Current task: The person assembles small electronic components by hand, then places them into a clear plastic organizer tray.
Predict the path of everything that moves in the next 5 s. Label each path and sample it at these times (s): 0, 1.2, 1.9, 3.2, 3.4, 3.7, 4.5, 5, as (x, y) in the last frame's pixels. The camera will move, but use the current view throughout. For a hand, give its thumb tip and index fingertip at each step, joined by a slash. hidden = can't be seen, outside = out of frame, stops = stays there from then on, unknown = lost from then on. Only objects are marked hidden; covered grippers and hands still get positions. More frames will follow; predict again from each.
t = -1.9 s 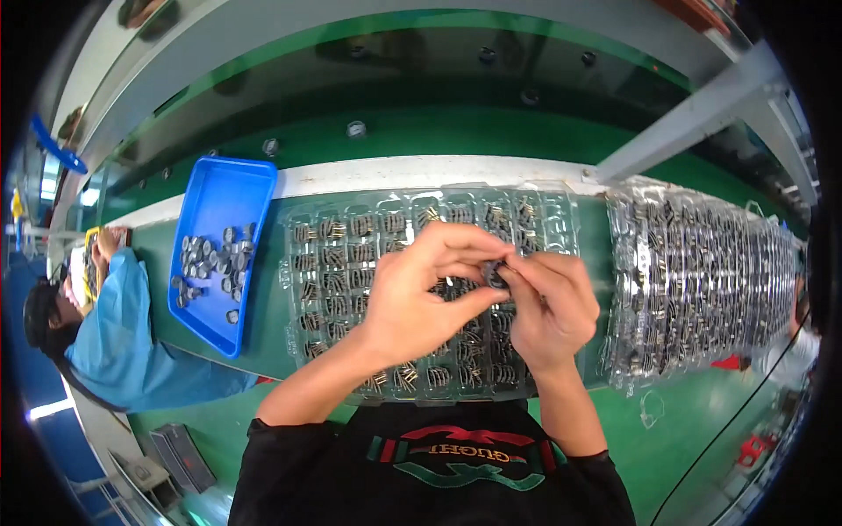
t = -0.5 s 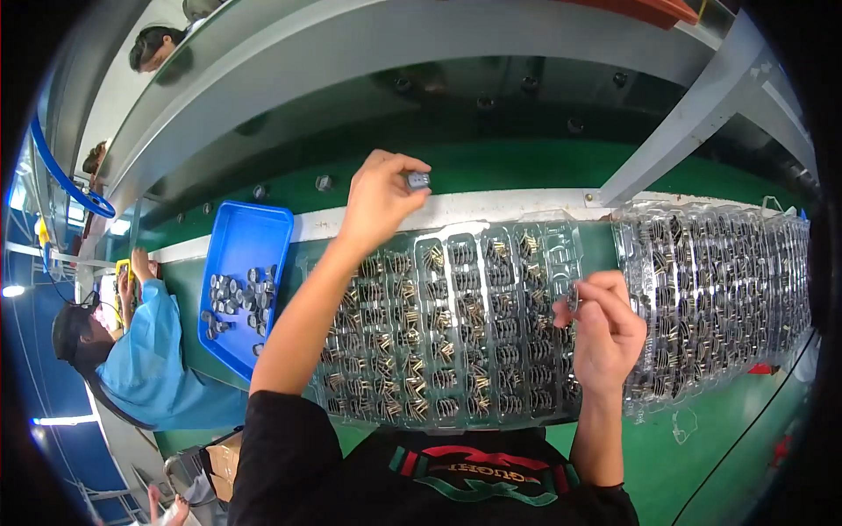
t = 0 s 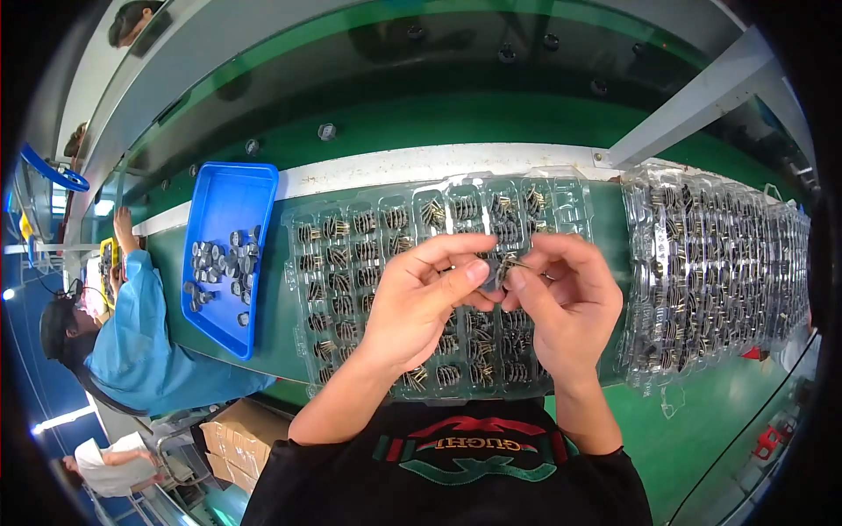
gray round plastic housing: (492, 270) (461, 313) (460, 66) (528, 53) stops
gray round plastic housing: (326, 131) (326, 131) hidden (437, 221) (441, 252) (461, 257) (493, 276) (486, 298)
small metal pin component: (510, 264) (485, 306) hidden hidden hidden hidden hidden hidden
small metal pin component: hidden hidden hidden hidden hidden hidden (514, 277) (505, 295)
left hand: (471, 266)/(487, 239) (463, 334)/(470, 292) (455, 70)/(453, 64) (438, 246)/(437, 198) (437, 273)/(445, 227) (460, 289)/(469, 237) (473, 287)/(502, 251) (481, 304)/(508, 263)
right hand: (516, 273)/(527, 251) (497, 310)/(507, 292) (585, 278)/(586, 265) (579, 270)/(575, 247) (578, 279)/(576, 258) (568, 287)/(573, 268) (517, 290)/(532, 270) (508, 297)/(523, 302)

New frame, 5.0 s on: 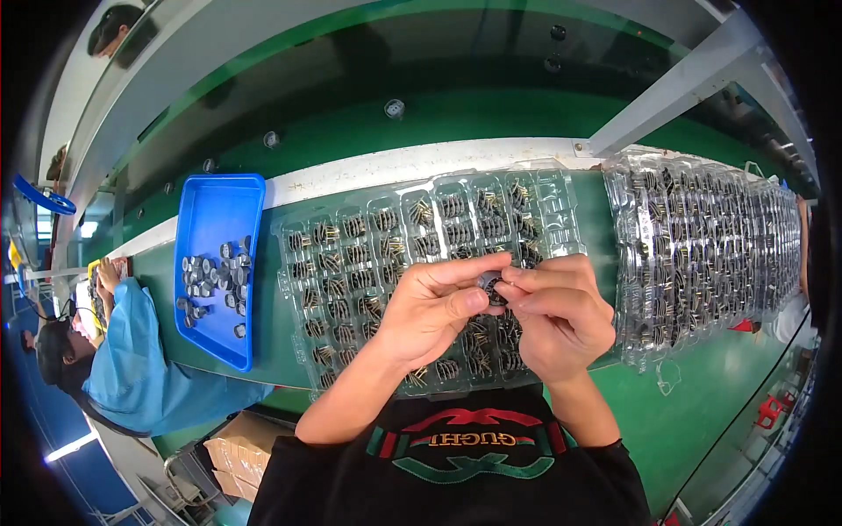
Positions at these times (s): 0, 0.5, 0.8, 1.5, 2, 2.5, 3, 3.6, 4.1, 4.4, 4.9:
gray round plastic housing: (492, 287) (525, 285) (522, 284) (411, 88) (488, 68) (599, 58) stops
gray round plastic housing: (393, 109) (393, 109) (393, 109) (393, 109) (393, 109) (500, 113) (519, 262) (520, 292) (516, 288) (511, 294) (428, 117)
small metal pin component: hidden hidden hidden hidden hidden (542, 222) (512, 263) (503, 288) (500, 282) hidden hidden
left hand: (478, 295)/(499, 254) (479, 289)/(504, 260) (477, 293)/(503, 258) (399, 89)/(397, 81) (459, 73)/(443, 53) (491, 134)/(498, 104) (484, 261)/(501, 231) (474, 300)/(486, 254) (475, 300)/(480, 259) (481, 306)/(483, 267) (402, 121)/(400, 104)
right hand: (502, 287)/(518, 291) (509, 280)/(536, 296) (510, 286)/(538, 304) (579, 248)/(579, 233) (531, 207)/(538, 205) (538, 229)/(549, 219) (517, 277)/(529, 246) (516, 285)/(526, 269) (512, 283)/(521, 272) (506, 283)/(512, 272) (571, 279)/(565, 256)

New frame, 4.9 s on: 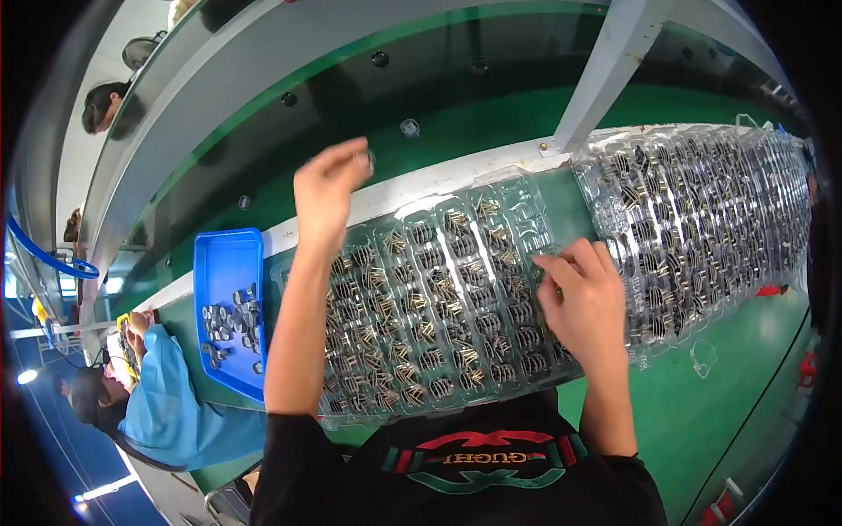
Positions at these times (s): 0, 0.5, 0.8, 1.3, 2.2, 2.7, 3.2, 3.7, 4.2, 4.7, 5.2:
gray round plastic housing: (368, 160) (501, 77) stops
gray round plastic housing: (409, 128) (409, 128) (442, 112) (450, 264) (410, 302) (421, 298) (433, 233) (402, 105) (429, 91) (485, 67) (485, 67)
gray round plastic housing: (235, 201) (235, 201) (235, 201) (235, 201) (235, 201) (235, 201) (235, 201) (235, 201) (462, 122) (463, 272) (458, 304)
small metal pin component: hidden (561, 282) (548, 275) (487, 274) (475, 286) hidden hidden hidden hidden hidden hidden
small metal pin component: hidden hidden hidden hidden hidden hidden hidden hidden (549, 289) (488, 272) (476, 294)
left hand: (364, 162)/(362, 146) (410, 116)/(401, 96) (437, 137)/(436, 105) (469, 287)/(459, 238) (467, 315)/(463, 277) (466, 308)/(461, 274) (433, 234)/(428, 207) (393, 95)/(383, 93) (460, 142)/(462, 116) (455, 288)/(458, 253) (469, 328)/(462, 281)
right hand: (549, 286)/(537, 264) (562, 287)/(568, 278) (548, 276)/(557, 266) (490, 283)/(491, 262) (492, 297)/(483, 257) (480, 283)/(499, 259) (520, 280)/(516, 261) (554, 301)/(562, 297) (549, 299)/(557, 289) (492, 283)/(496, 262) (489, 296)/(493, 284)

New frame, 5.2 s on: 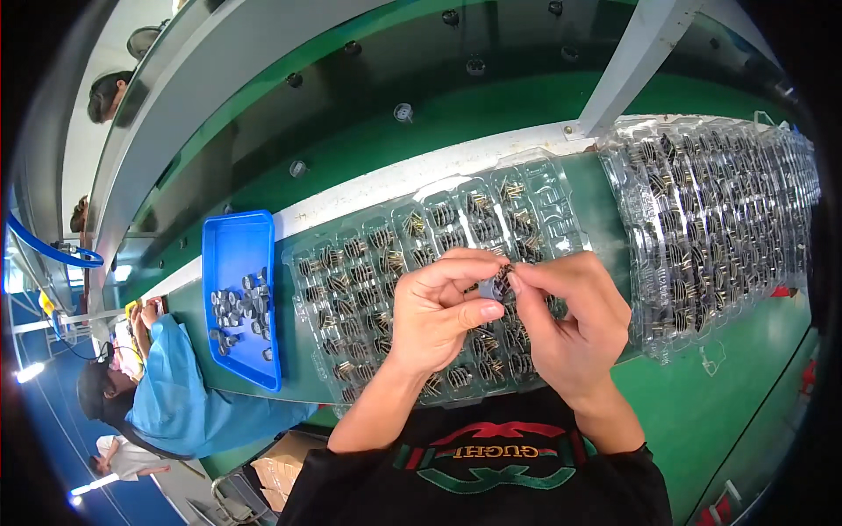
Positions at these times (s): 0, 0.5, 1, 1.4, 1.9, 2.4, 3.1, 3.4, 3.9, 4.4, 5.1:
gray round plastic housing: (495, 287) (498, 280) (374, 93) (388, 85) (430, 62) stops
gray round plastic housing: (403, 113) (403, 113) (403, 113) (403, 113) (518, 159) (514, 213) (506, 240) (508, 246) (512, 245) (508, 249) hidden
small metal pin component: hidden hidden hidden (540, 204) (540, 192) (530, 233) (520, 249) (528, 250) (529, 251) hidden hidden
left hand: (496, 313)/(491, 264) (494, 307)/(489, 258) (375, 95)/(376, 87) (450, 96)/(436, 75) (519, 191)/(512, 145) (487, 231)/(506, 192) (490, 252)/(508, 222) (493, 259)/(505, 222) (497, 264)/(504, 223) (507, 269)/(508, 228) (418, 62)/(407, 51)
right hand: (519, 280)/(525, 267) (507, 284)/(511, 270) (521, 201)/(529, 202) (535, 211)/(545, 205) (549, 204)/(547, 189) (551, 244)/(550, 218) (532, 270)/(527, 253) (544, 264)/(545, 251) (541, 260)/(545, 248) (525, 252)/(531, 233) (564, 247)/(562, 233)

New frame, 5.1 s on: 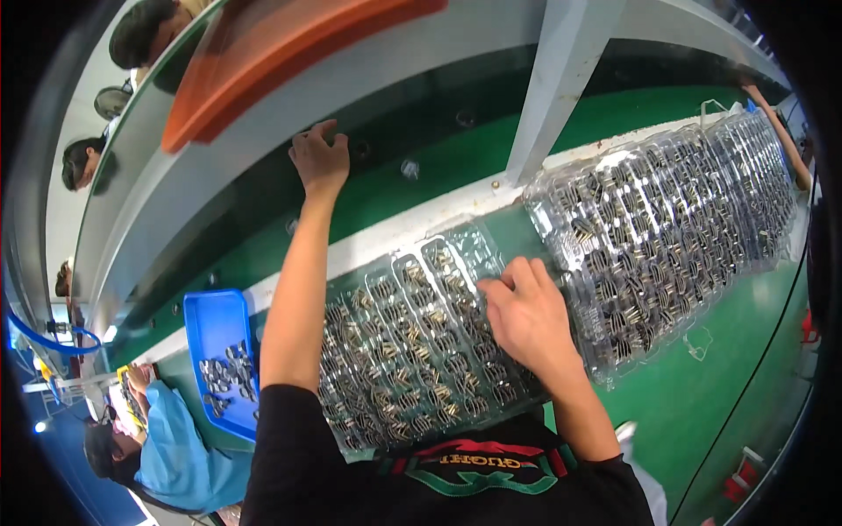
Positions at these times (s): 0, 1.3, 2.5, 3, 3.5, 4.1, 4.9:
gray round plastic housing: (409, 168) (426, 313) (415, 341) (337, 189) (337, 193) (339, 205) (339, 205)
gray round plastic housing: (211, 286) (211, 286) (211, 286) (211, 286) (369, 185) (376, 346) (329, 384)
small metal pin component: hidden hidden hidden hidden (465, 277) (437, 316) (419, 327)
left hand: (352, 134)/(342, 124) (392, 331)/(397, 302) (416, 345)/(427, 324) (339, 190)/(332, 185) (405, 177)/(395, 157) (429, 334)/(424, 289) (424, 343)/(415, 304)
right hand: (497, 300)/(492, 289) (463, 315)/(456, 300) (441, 349)/(425, 347) (453, 264)/(457, 259) (473, 286)/(475, 272) (445, 313)/(444, 298) (424, 325)/(420, 319)

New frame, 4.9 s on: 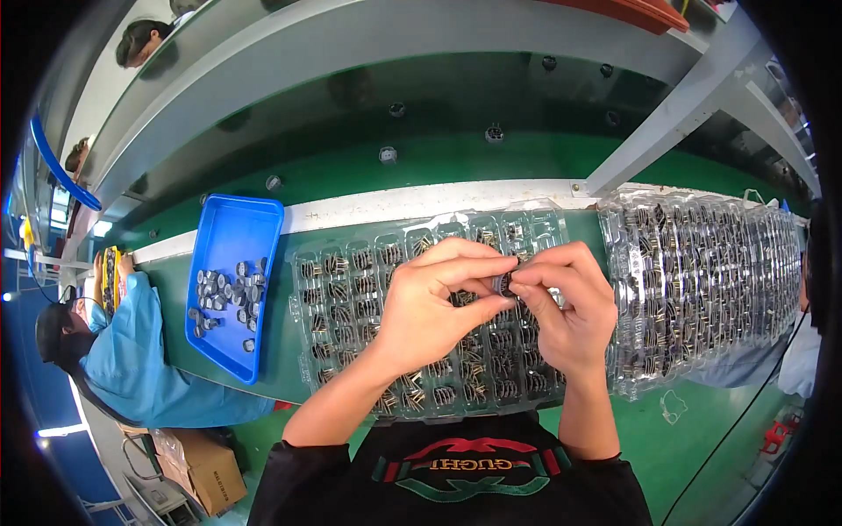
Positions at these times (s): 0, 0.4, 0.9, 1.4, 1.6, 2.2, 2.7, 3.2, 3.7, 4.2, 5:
gray round plastic housing: (503, 283) (499, 271) (354, 116) (383, 112) stops
gray round plastic housing: (387, 155) (387, 155) (387, 155) (457, 146) (483, 159) (540, 230) (596, 263) (577, 279) (492, 231) (367, 116) (419, 111)
gray round plastic housing: (274, 183) (274, 183) (274, 183) (274, 183) (274, 183) (274, 183) (274, 183) (274, 183) (274, 183) (274, 183) (474, 242)
small metal pin component: hidden hidden hidden hidden hidden (542, 269) (540, 292) (530, 299) hidden hidden hidden
left hand: (504, 302)/(515, 258) (486, 272)/(493, 246) (352, 118)/(348, 113) (437, 167)/(434, 140) (446, 183)/(447, 159) (466, 235)/(486, 223) (508, 308)/(513, 266) (507, 323)/(513, 284) (457, 238)/(463, 214) (358, 114)/(351, 110) (466, 264)/(473, 223)
right hand: (512, 283)/(518, 272) (518, 281)/(516, 261) (548, 282)/(547, 266) (529, 274)/(536, 269) (526, 279)/(535, 271) (551, 275)/(551, 257) (547, 296)/(561, 281) (546, 302)/(556, 286) (558, 280)/(559, 267) (537, 293)/(534, 276) (533, 308)/(543, 300)

